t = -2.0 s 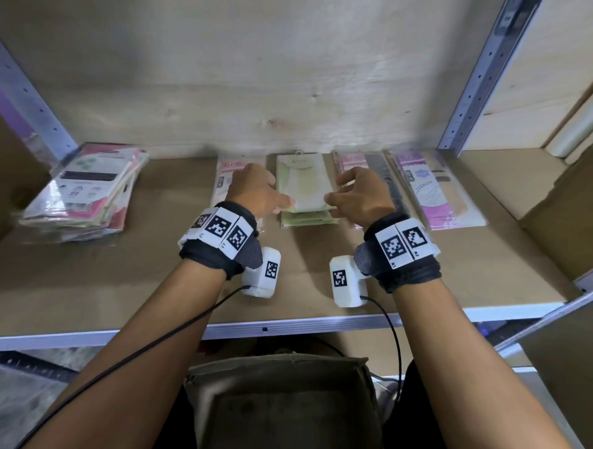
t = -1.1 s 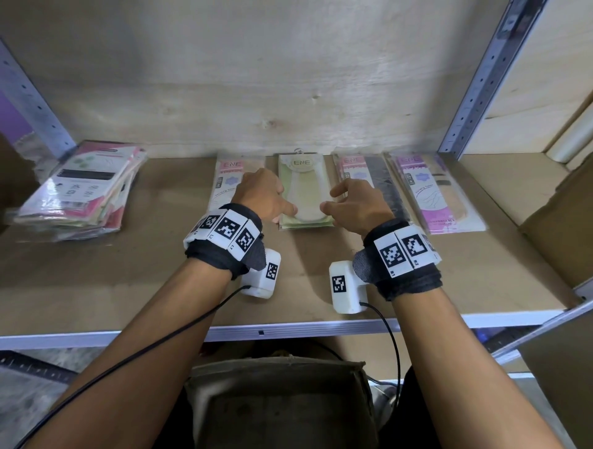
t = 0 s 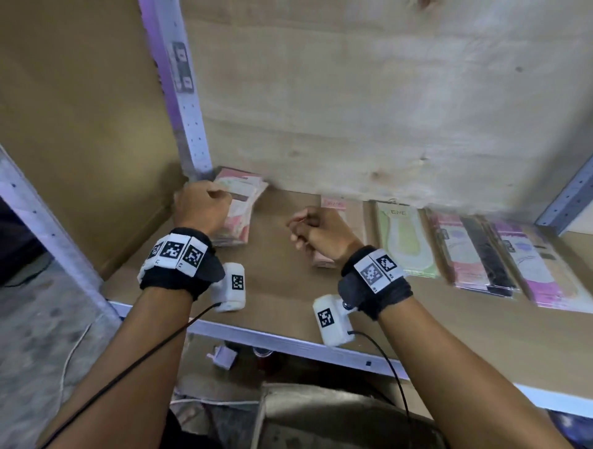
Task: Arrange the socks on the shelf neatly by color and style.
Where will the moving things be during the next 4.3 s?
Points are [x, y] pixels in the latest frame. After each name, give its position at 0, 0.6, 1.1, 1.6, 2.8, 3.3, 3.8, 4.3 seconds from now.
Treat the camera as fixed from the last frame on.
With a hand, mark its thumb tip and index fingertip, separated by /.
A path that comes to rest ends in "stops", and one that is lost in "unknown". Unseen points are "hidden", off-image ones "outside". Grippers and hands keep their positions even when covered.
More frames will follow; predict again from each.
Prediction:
pink-label beige stocking pack: [236, 199] [233, 206] [288, 206] [320, 223] [357, 231] [352, 235] [353, 229] [353, 220]
left hand: [227, 195]/[227, 193] [217, 205]/[212, 213] [276, 173]/[278, 190] [293, 210]/[297, 204] [293, 196]/[303, 203] [296, 189]/[306, 206] [282, 180]/[299, 198] [359, 238]/[357, 238]
right hand: [295, 226]/[292, 226] [247, 225]/[252, 230] [317, 229]/[319, 223] [365, 224]/[367, 219] [409, 249]/[403, 247] [407, 258]/[402, 254] [410, 254]/[413, 250] [386, 260]/[394, 258]

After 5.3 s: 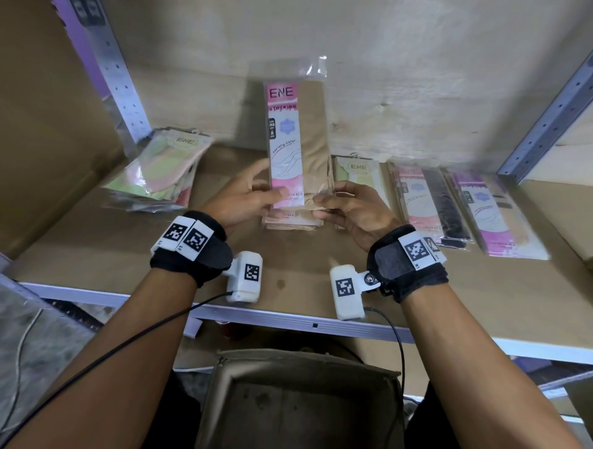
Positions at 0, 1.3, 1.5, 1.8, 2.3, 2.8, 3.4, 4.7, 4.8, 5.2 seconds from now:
pink-label beige stocking pack: [298, 141] [295, 185] [295, 185] [295, 170] stops
green pack of pink liner socks: [160, 165] [160, 165] [160, 165] [160, 165] [160, 165] [173, 170] [196, 188] [356, 149] [361, 157] [369, 183]
left hand: [287, 194]/[285, 161] [279, 210]/[271, 196] [278, 211]/[271, 196] [255, 177]/[240, 172] [138, 173]/[135, 183] [143, 178]/[148, 186] [164, 160]/[152, 157] [337, 186]/[332, 163] [344, 189]/[335, 168] [359, 204]/[341, 195]
right hand: [316, 200]/[323, 193] [318, 219]/[323, 206] [317, 219]/[323, 206] [323, 193]/[328, 184] [214, 180]/[212, 172] [190, 192]/[199, 191] [226, 196]/[231, 191] [366, 181]/[375, 177] [371, 184]/[380, 180] [386, 199]/[392, 197]

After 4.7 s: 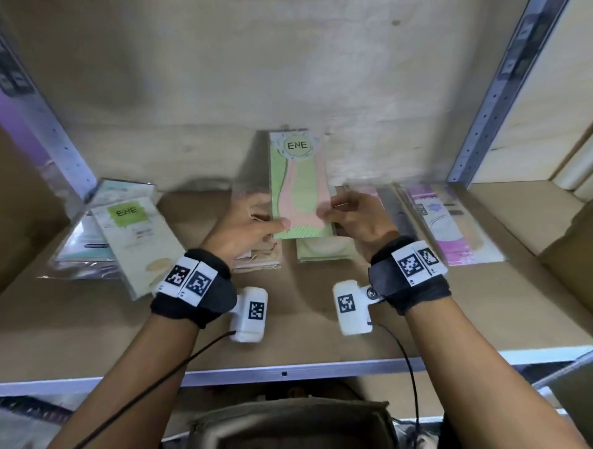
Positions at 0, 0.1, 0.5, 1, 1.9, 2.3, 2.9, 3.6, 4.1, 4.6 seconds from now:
green pack of pink liner socks: [300, 184] [308, 190] [320, 213] [324, 218] [315, 239] stops
green pack of beige liner socks: [141, 244] [141, 244] [141, 244] [141, 244] [141, 244] [141, 244] [145, 238] [230, 206] [307, 200] [325, 200]
left hand: [289, 221]/[282, 198] [297, 223]/[287, 203] [316, 235]/[298, 227] [326, 242]/[298, 229] [249, 201]/[241, 208] [136, 229]/[117, 229] [123, 229]/[126, 237] [208, 200]/[211, 190] [285, 195]/[285, 189] [312, 222]/[302, 208]
right hand: [318, 212]/[326, 206] [323, 214]/[333, 207] [342, 225]/[347, 222] [346, 220]/[348, 226] [311, 212]/[310, 212] [198, 232]/[192, 231] [166, 245]/[171, 242] [263, 221]/[274, 207] [339, 224]/[340, 216] [346, 228]/[352, 214]

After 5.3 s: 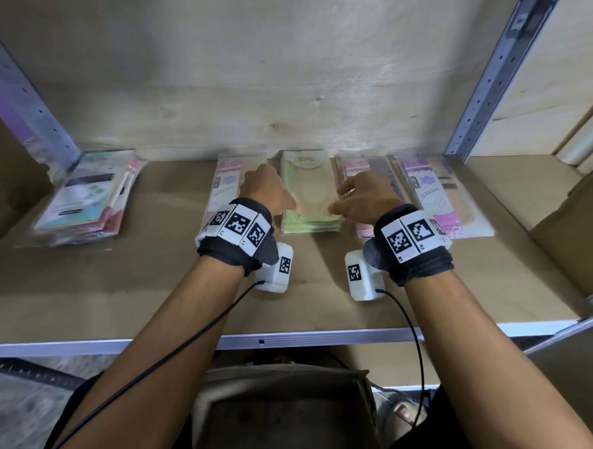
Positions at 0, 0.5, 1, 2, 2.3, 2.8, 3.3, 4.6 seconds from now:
blue-label fishnet stocking pack: [85, 191] [85, 191] [85, 191] [89, 188] [90, 194] [127, 163] [204, 140] [265, 229]
left hand: [302, 206]/[283, 192] [301, 207]/[279, 191] [238, 179]/[235, 171] [54, 221]/[55, 228] [58, 227]/[65, 227] [96, 213]/[104, 160] [166, 114]/[169, 114] [189, 162]/[217, 187]
right hand: [327, 208]/[340, 192] [325, 209]/[337, 193] [306, 192]/[306, 186] [90, 216]/[98, 210] [105, 222]/[104, 215] [155, 172]/[153, 173] [285, 105]/[249, 142] [321, 232]/[311, 225]

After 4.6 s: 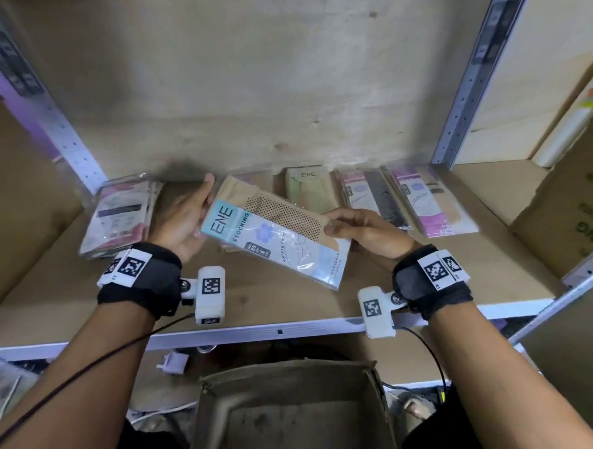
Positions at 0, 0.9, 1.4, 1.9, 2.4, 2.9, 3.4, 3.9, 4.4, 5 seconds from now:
blue-label fishnet stocking pack: [278, 231] [256, 210] [336, 180] [300, 184] [401, 168] [429, 191] stops
left hand: [215, 176]/[237, 196] [238, 223]/[243, 228] [304, 227]/[301, 217] [289, 212]/[281, 203] [399, 197]/[392, 187] [436, 211]/[415, 200] [436, 217]/[415, 200] [431, 204]/[413, 197] [287, 172]/[289, 175] [98, 211]/[100, 209]
right hand: [327, 231]/[318, 226] [286, 229]/[286, 217] [351, 203]/[361, 198] [318, 204]/[327, 196] [424, 185]/[432, 181] [460, 207]/[461, 200] [460, 210]/[472, 199] [463, 204]/[473, 192] [388, 191]/[383, 190] [166, 212]/[161, 208]

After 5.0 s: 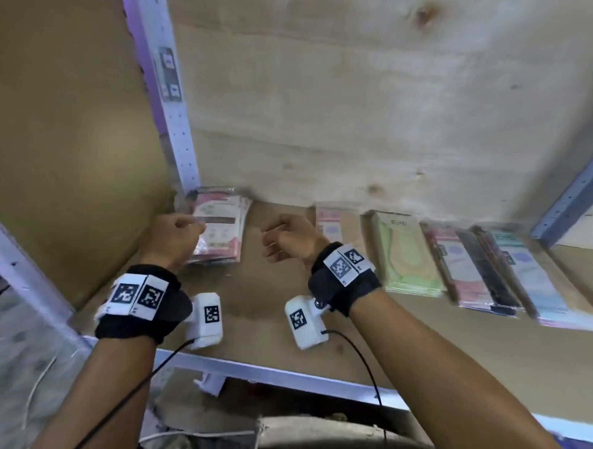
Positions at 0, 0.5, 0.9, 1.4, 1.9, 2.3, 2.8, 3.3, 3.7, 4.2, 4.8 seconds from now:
pink-label beige stocking pack: [218, 225] [226, 228] [240, 205] [331, 256] [356, 280] [363, 269] [357, 254] [357, 221] [349, 230] [345, 241] [346, 242]
left hand: [204, 224]/[204, 222] [209, 234]/[208, 243] [241, 185]/[251, 207] [325, 245]/[326, 241] [302, 218]/[303, 232] [298, 205]/[295, 237] [292, 201]/[296, 220] [331, 229]/[334, 240] [332, 247]/[325, 236] [327, 257]/[320, 249] [326, 258]/[318, 249]
right hand: [269, 239]/[266, 234] [240, 247]/[242, 248] [296, 253]/[286, 234] [379, 274]/[370, 265] [416, 293]/[402, 281] [428, 275]/[413, 262] [417, 259]/[405, 249] [388, 248]/[396, 240] [366, 255]/[375, 250] [359, 264]/[371, 256] [361, 267]/[369, 266]

